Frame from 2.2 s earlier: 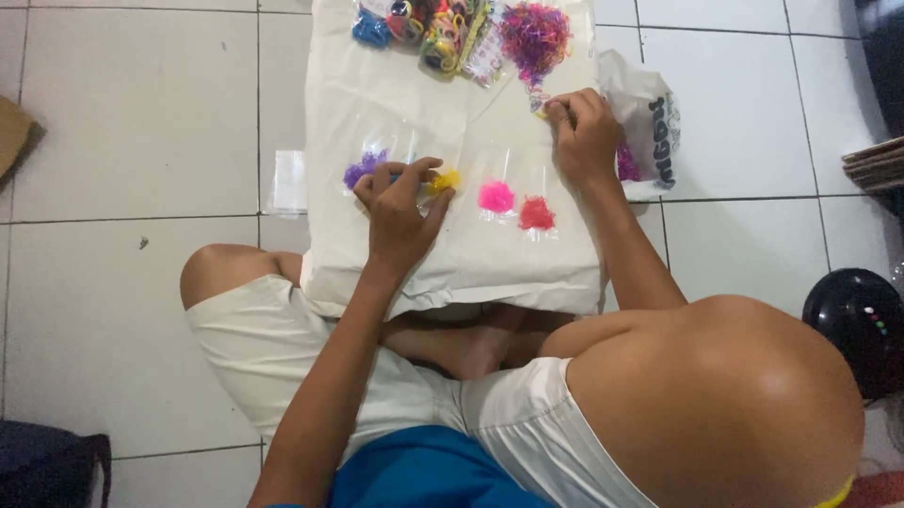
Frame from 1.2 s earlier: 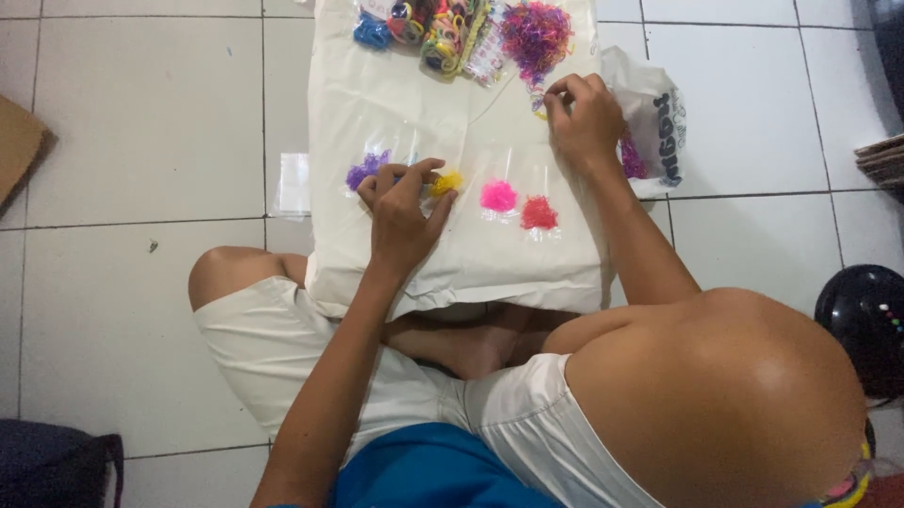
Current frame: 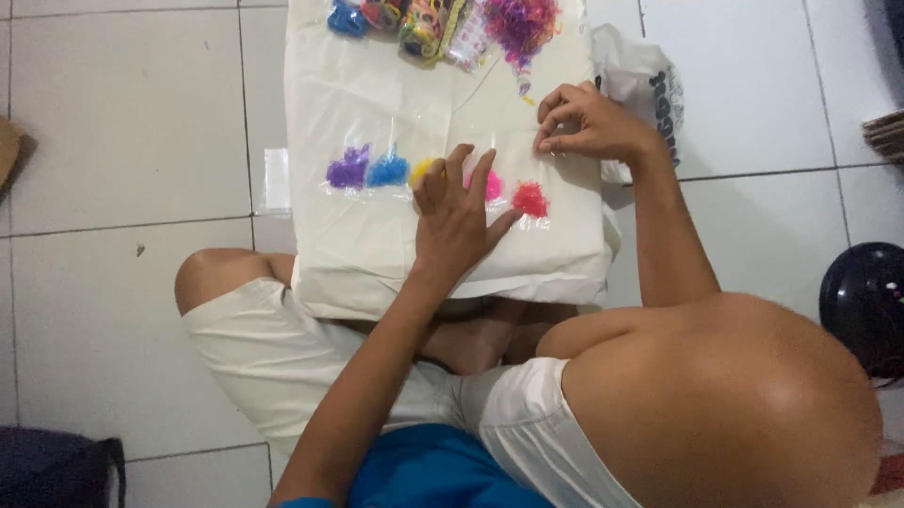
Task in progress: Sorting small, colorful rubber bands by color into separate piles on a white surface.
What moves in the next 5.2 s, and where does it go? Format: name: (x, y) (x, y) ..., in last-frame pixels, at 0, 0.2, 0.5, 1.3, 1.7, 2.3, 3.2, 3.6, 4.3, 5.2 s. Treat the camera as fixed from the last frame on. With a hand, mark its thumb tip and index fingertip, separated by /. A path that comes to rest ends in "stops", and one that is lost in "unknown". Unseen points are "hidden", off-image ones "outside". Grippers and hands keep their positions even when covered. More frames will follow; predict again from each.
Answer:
small clear bag of yellow rubber bands: (421, 172) (421, 172) (421, 172) (421, 172) (421, 172) (421, 172) (421, 172) (421, 172) (406, 169) (460, 188)
single yellow rubber band: (528, 99) (528, 99) (528, 99) (528, 99) (528, 99) (530, 96) (532, 93) (531, 98) (530, 106) (488, 159)
left hand: (517, 208)/(487, 151) (519, 207)/(494, 154) (519, 207)/(491, 162) (528, 211)/(502, 161) (525, 215)/(499, 170) (503, 193)/(468, 150) (499, 191)/(459, 150) (485, 186)/(456, 161) (421, 178)/(402, 156) (471, 201)/(459, 161)
right hand: (542, 151)/(543, 146) (543, 151)/(546, 149) (554, 156)/(557, 148) (552, 152)/(555, 165) (558, 116)/(564, 122) (530, 85)/(535, 80) (547, 94)/(544, 90) (541, 104)/(542, 99) (543, 104)/(546, 103) (503, 159)/(504, 160)

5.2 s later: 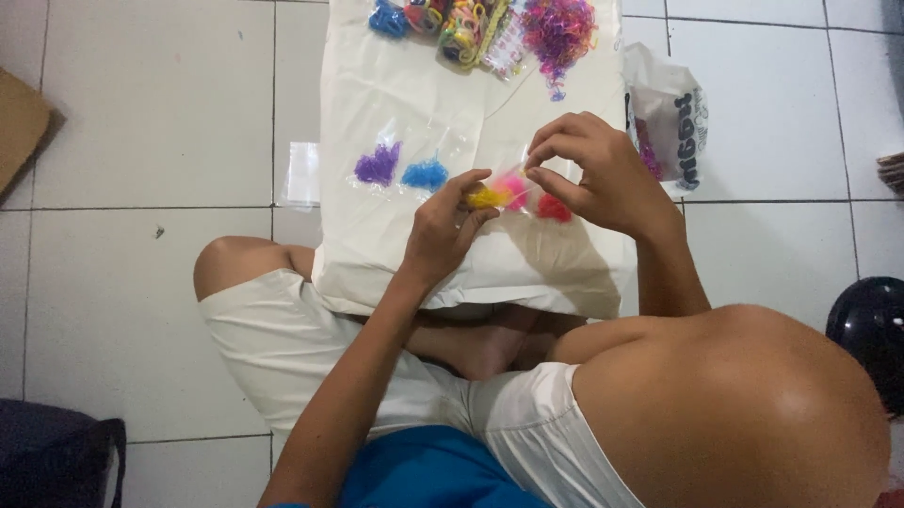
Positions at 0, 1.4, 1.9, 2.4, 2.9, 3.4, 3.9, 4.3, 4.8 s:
small clear bag of yellow rubber bands: (487, 198) (463, 184) stops
small clear bag of purple rubber bands: (376, 164) (376, 164) (376, 164) (376, 164) (376, 164) (376, 164) (360, 145) (484, 181) (486, 187)
single blue rubber band: (557, 96) (557, 96) (560, 107) (565, 112) stops
left hand: (493, 211)/(485, 170) (472, 191)/(462, 168) (472, 190)/(439, 142) (472, 191)/(438, 143) (473, 190)/(445, 141) (400, 170)/(352, 138) (370, 163)/(338, 136) (485, 198)/(470, 159) (492, 206)/(481, 164)
right hand: (532, 172)/(532, 172) (568, 100)/(566, 97) (569, 108)/(570, 111) (580, 113)/(578, 112) (581, 109)/(578, 108) (579, 112)/(576, 112) (573, 112)/(574, 113) (574, 112)/(573, 112) (580, 116)/(583, 113)

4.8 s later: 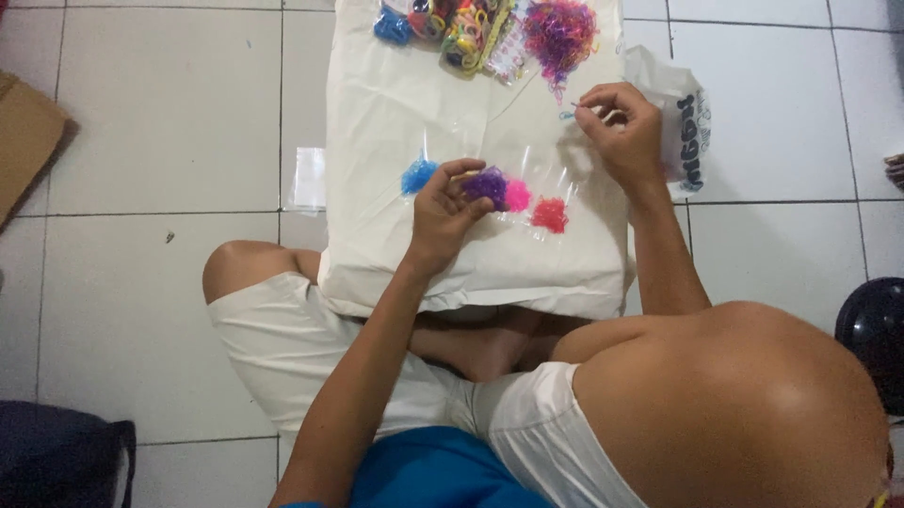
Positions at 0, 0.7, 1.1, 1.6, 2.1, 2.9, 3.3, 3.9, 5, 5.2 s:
small clear bag of purple rubber bands: (486, 188) (496, 197) (494, 202) (477, 189) (362, 173) (374, 164) stops
small clear bag of blue rubber bands: (417, 176) (417, 176) (417, 176) (417, 176) (417, 176) (417, 176) (421, 167) (430, 178) (399, 163) (393, 165)
single blue rubber band: (565, 116) (565, 116) (565, 116) (565, 116) (560, 117) (560, 122) (562, 121) (523, 145) hidden hidden
single purple rubber band: (575, 106) (535, 174) hidden hidden hidden hidden hidden hidden hidden hidden
left hand: (493, 207)/(481, 165) (502, 212)/(492, 175) (503, 214)/(495, 177) (488, 204)/(477, 169) (384, 173)/(357, 150) (423, 180)/(400, 155) (423, 180)/(402, 179) (432, 187)/(415, 178) (407, 165)/(383, 150) (409, 165)/(378, 147)
right hand: (577, 116)/(580, 113) (544, 178)/(542, 172) (530, 215)/(514, 197) (594, 128)/(574, 117) (567, 125)/(565, 117) (566, 121)/(567, 123) (568, 123)/(568, 123) (527, 147)/(530, 143) (496, 210)/(486, 184) (501, 215)/(489, 193)

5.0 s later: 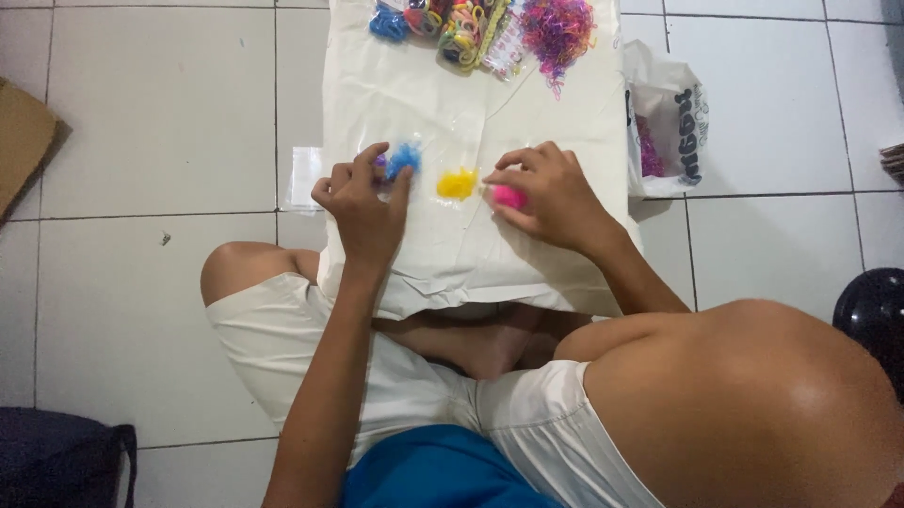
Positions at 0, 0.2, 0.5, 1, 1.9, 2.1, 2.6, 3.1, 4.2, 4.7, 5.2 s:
single pink rubber band: hidden hidden hidden hidden (571, 96) (571, 98) (571, 104) (562, 111) (539, 132) (556, 105) (554, 107)
left hand: (411, 161)/(387, 146) (413, 161)/(381, 142) (436, 178)/(396, 125) (458, 194)/(412, 132) (450, 188)/(402, 129) (450, 188)/(400, 131) (451, 189)/(398, 132) (450, 189)/(405, 132) (512, 211)/(491, 171) stops
right hand: (502, 207)/(492, 181) (507, 213)/(495, 190) (522, 207)/(523, 175) (546, 145)/(556, 114) (584, 90)/(572, 79) (594, 86)/(582, 71) (583, 99)/(576, 89) (566, 111)/(568, 114) (544, 136)/(542, 136) (565, 110)/(565, 110) (557, 113)/(561, 103)

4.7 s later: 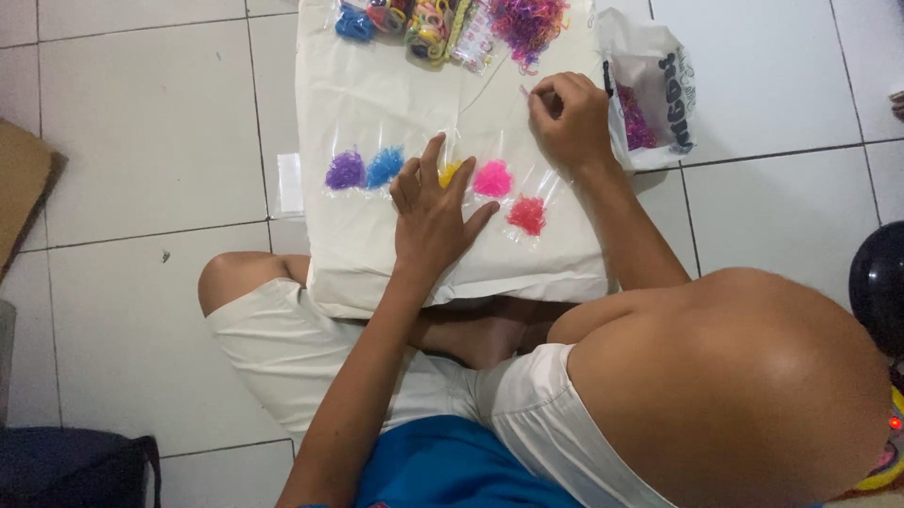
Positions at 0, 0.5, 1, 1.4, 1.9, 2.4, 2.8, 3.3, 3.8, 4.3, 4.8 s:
single pink rubber band: (528, 93) (526, 95) (526, 96) (534, 102) (537, 105) (528, 109) (514, 126) (507, 124) hidden hidden hidden
left hand: (493, 204)/(468, 166) (494, 204)/(468, 166) (493, 205)/(469, 165) (494, 205)/(468, 165) (495, 206)/(469, 166) (495, 206)/(466, 166) (496, 205)/(468, 166) (496, 206)/(471, 166) (497, 205)/(470, 164) (476, 191)/(461, 196) (481, 193)/(458, 200)
right hand: (538, 98)/(537, 98) (531, 100)/(533, 90) (531, 99)/(537, 92) (544, 104)/(548, 107) (546, 107)/(539, 102) (537, 115)/(535, 90) (525, 133)/(519, 104) (521, 129)/(507, 107) (508, 143)/(495, 116) (559, 92)/(556, 69) (551, 91)/(550, 62)

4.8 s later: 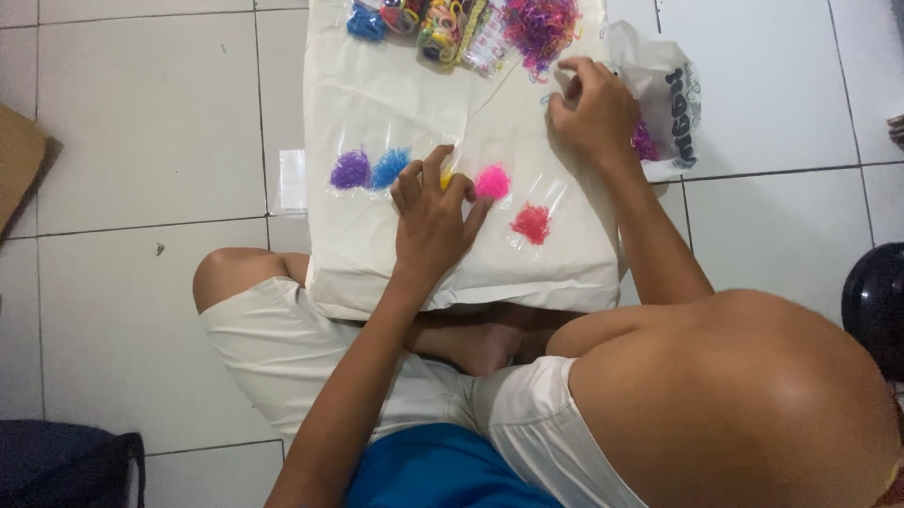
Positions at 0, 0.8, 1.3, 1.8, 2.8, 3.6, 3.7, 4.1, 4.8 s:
single blue rubber band: (545, 102) (545, 102) (545, 102) (543, 103) (416, 107) hidden hidden hidden hidden
left hand: (487, 196)/(463, 202) (489, 196)/(464, 201) (488, 197)/(465, 199) (487, 191)/(459, 173) (404, 191)/(371, 166) (404, 185)/(380, 170) (405, 188)/(378, 167) (407, 187)/(366, 155) (409, 189)/(375, 164)
right hand: (560, 95)/(560, 66) (563, 78)/(563, 78) (559, 98)/(556, 93) (550, 101)/(550, 104) (427, 107)/(428, 102) (409, 126)/(401, 108) (433, 110)/(419, 82) (571, 115)/(567, 85) (543, 87)/(545, 84)

